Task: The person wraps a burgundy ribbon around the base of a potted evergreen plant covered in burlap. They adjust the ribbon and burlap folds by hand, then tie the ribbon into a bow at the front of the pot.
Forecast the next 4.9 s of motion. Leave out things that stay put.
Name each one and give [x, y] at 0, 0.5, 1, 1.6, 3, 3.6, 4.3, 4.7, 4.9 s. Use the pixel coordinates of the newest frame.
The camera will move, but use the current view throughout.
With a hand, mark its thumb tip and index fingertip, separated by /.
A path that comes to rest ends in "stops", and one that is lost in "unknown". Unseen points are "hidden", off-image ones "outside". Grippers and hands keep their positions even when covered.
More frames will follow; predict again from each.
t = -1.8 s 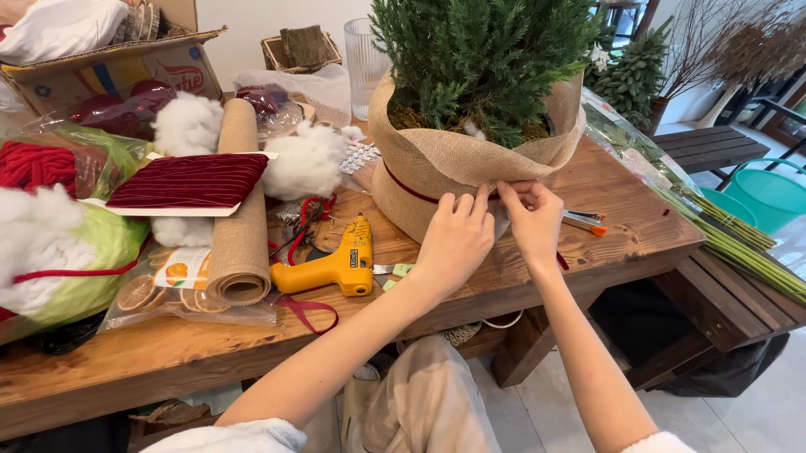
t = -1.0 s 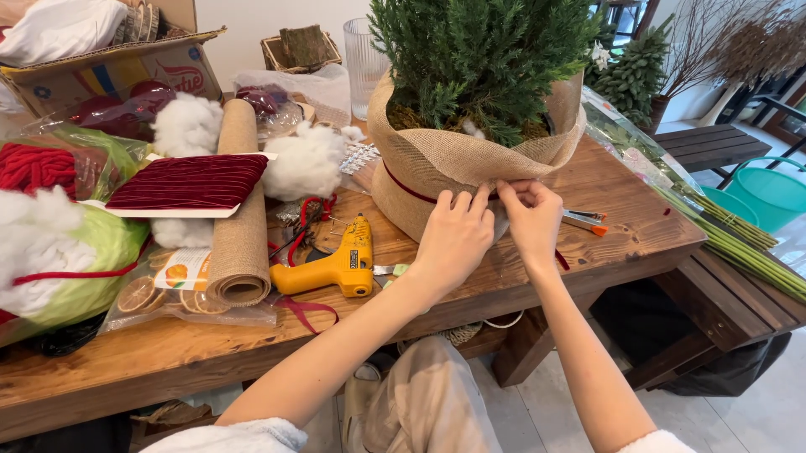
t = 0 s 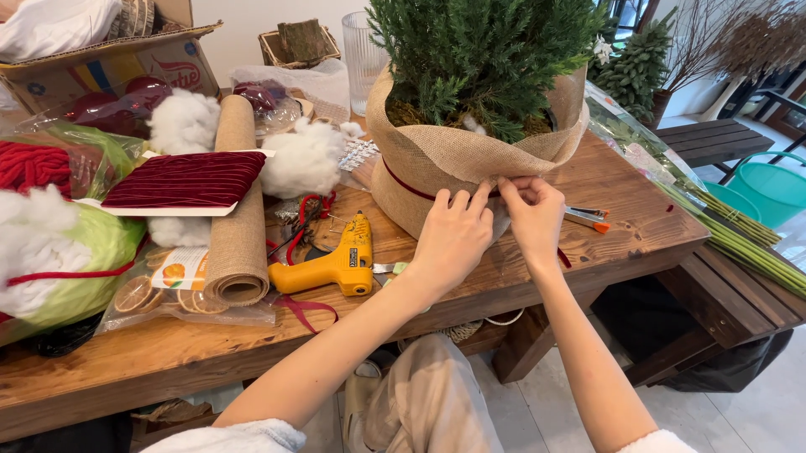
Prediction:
left hand: [477, 224]/[476, 217] [472, 226]/[475, 219] [474, 227]/[485, 204] [471, 233]/[491, 190] [470, 242]/[494, 188] stops
right hand: [498, 180]/[499, 187] [500, 181]/[500, 187] [499, 181]/[499, 188] [504, 187]/[500, 195] [497, 238]/[493, 242] [501, 237]/[502, 249] stops

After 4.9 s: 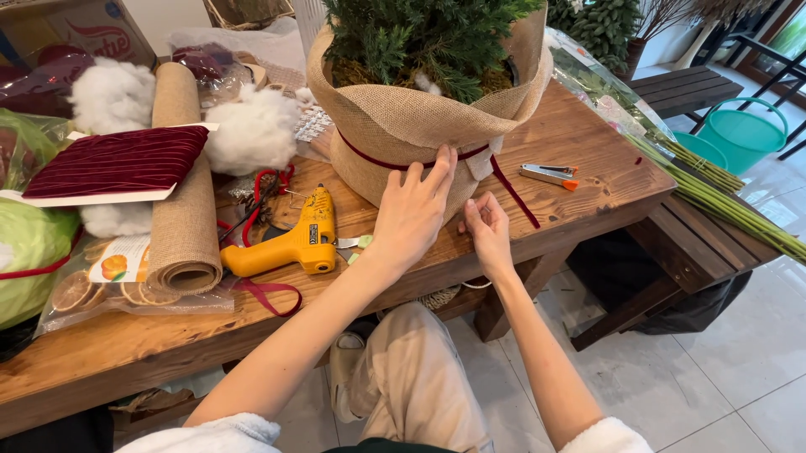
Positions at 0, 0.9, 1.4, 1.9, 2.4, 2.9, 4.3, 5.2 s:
right hand: [469, 199]/[470, 215] [468, 199]/[469, 216] [468, 200]/[470, 216] [468, 199]/[471, 217] [469, 198]/[471, 216] [464, 203]/[467, 217] [463, 202]/[464, 213] [463, 186]/[490, 157]

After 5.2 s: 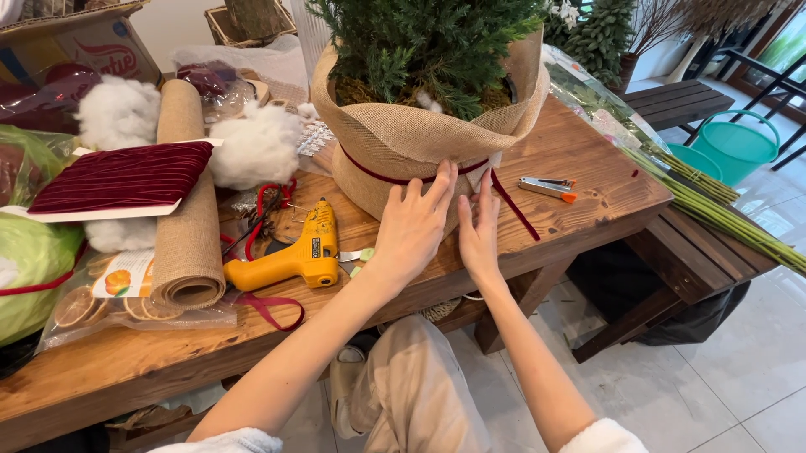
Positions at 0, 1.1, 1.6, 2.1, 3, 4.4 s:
left hand: [430, 223]/[453, 166] [427, 222]/[453, 166] [427, 222]/[451, 166] [428, 229]/[444, 184] [434, 223]/[432, 209] [435, 220]/[432, 211]
right hand: [464, 198]/[490, 170] [463, 207]/[479, 179] [480, 197]/[476, 187] [463, 155]/[476, 161] [460, 154]/[463, 152] [462, 153]/[465, 155]

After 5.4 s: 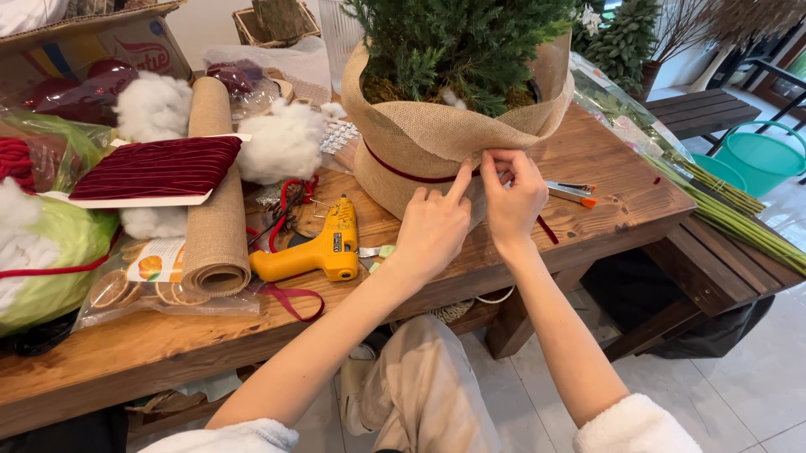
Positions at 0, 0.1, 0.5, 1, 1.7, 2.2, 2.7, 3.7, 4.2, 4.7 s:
left hand: [456, 221]/[455, 208] [456, 221]/[455, 209] [455, 221]/[454, 210] [457, 222]/[455, 210] [456, 221]/[455, 211] [456, 221]/[453, 212] [457, 222]/[454, 211] [457, 221]/[454, 211] [474, 213]/[465, 205] [462, 204]/[458, 194]
right hand: [485, 153]/[489, 155] [486, 154]/[490, 156] [497, 154]/[492, 156] [489, 157]/[491, 158] [503, 161]/[490, 158] [499, 169]/[489, 164] [493, 196]/[489, 188] [488, 173]/[490, 157] [478, 168]/[488, 150] [485, 160]/[487, 150]

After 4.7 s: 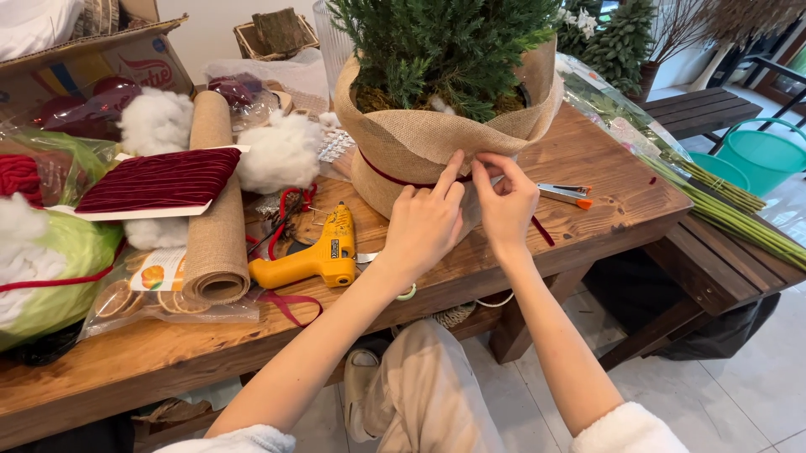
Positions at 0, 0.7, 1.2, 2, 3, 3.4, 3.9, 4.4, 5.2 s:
left hand: [454, 209]/[450, 199] [446, 210]/[445, 202] [447, 210]/[447, 202] [448, 211]/[447, 202] [437, 208]/[466, 165] [444, 205]/[453, 200] [467, 219]/[457, 214] [455, 210]/[440, 217] [439, 261]/[444, 256]
right hand: [475, 165]/[477, 155] [480, 160]/[484, 160] [496, 185]/[493, 173] [470, 158]/[485, 187] [499, 238]/[494, 233] [477, 284]/[467, 284] [482, 285]/[481, 282] [484, 283]/[471, 279] [497, 281]/[491, 287]

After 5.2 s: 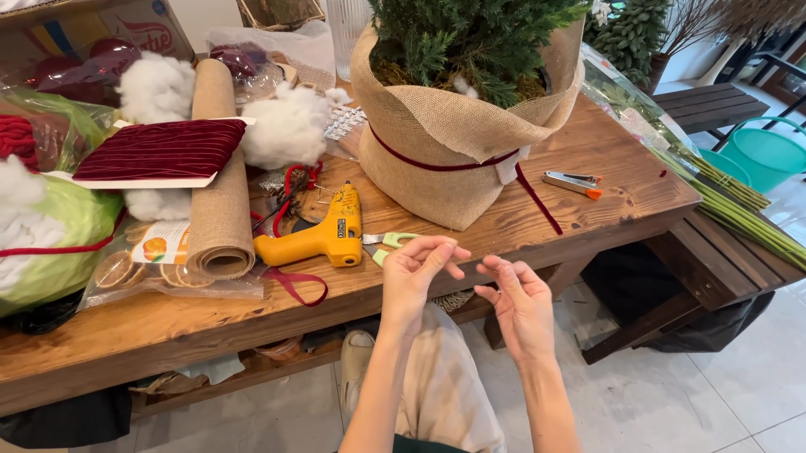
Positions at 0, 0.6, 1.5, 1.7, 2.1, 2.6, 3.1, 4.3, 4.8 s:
left hand: [452, 244]/[456, 239] [479, 272]/[497, 254] [475, 273]/[492, 247] [483, 276]/[500, 249] [481, 275]/[503, 256] [494, 240]/[503, 222] [458, 205]/[467, 189] [461, 191]/[465, 189] [450, 195]/[464, 188]
right hand: [507, 266]/[500, 272] [503, 265]/[507, 256] [503, 262]/[500, 253] [501, 262]/[500, 255] [506, 265]/[502, 264] [528, 260]/[521, 265] [540, 267]/[540, 287] [504, 150]/[502, 142] [506, 148]/[503, 141]

